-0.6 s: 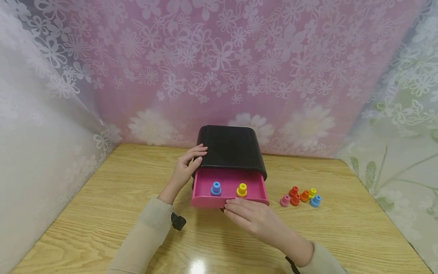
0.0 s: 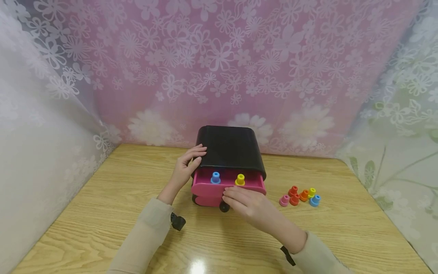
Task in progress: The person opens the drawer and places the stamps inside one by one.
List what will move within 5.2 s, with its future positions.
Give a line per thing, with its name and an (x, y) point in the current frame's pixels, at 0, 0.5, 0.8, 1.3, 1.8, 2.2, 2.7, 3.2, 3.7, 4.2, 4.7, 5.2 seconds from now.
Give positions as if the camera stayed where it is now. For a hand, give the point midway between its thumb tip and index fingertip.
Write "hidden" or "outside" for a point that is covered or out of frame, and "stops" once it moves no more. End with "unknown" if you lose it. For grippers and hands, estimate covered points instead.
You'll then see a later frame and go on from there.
pink top drawer: (229, 186) (228, 182) (228, 180) stops
right hand: (231, 201) (231, 194) (230, 190) (231, 187) (230, 185) (231, 185) (230, 188) (230, 194) (230, 201) stops

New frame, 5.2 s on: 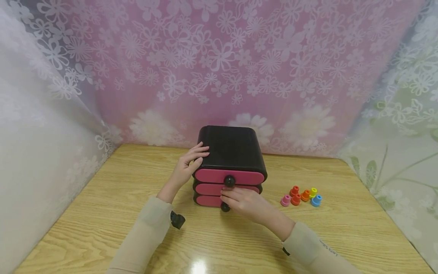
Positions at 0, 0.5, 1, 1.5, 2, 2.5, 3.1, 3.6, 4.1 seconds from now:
pink middle drawer: (227, 190) (227, 190) (227, 190) (227, 193) (228, 195) (227, 198) (227, 203) stops
right hand: (229, 201) (229, 198) (229, 199) (229, 201) (230, 207) (230, 215) (230, 227) stops

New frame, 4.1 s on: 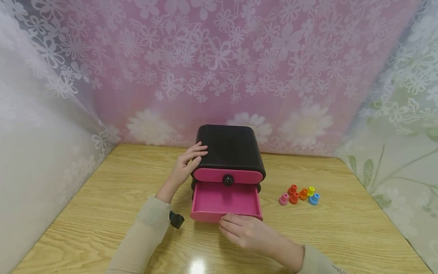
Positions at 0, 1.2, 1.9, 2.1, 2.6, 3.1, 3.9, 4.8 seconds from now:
right hand: (228, 229) (228, 233) (234, 223) (239, 219) (247, 210) (250, 207) (268, 198) (299, 192)

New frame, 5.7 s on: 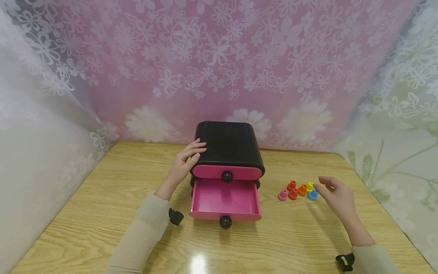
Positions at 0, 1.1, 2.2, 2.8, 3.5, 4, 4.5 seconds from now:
blue stamp: (313, 195) (313, 195) (314, 195) (315, 188) (303, 188) (289, 189) (268, 191)
right hand: (319, 182) (319, 189) (319, 193) (319, 186) (307, 186) (294, 188) (274, 191)

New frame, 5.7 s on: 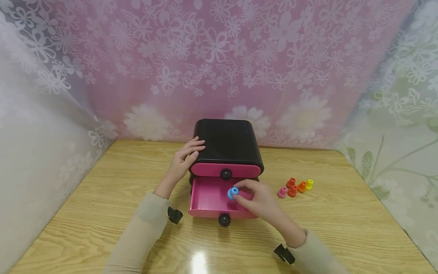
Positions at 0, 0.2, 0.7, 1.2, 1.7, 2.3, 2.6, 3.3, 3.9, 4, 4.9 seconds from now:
blue stamp: (233, 193) (228, 193) (218, 195) (208, 197) (206, 199) stops
right hand: (238, 194) (233, 194) (223, 195) (212, 197) (209, 199) (211, 201) (211, 201) (216, 197) (239, 192) (243, 191) (281, 183)

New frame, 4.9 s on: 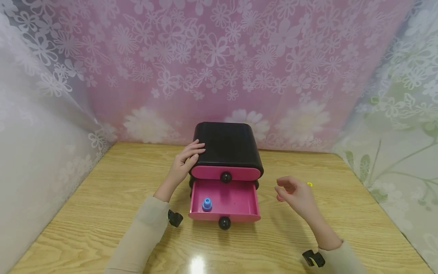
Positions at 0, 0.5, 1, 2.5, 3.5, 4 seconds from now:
right hand: (280, 185) (297, 183) (310, 181) (313, 186) (317, 184) (308, 185)

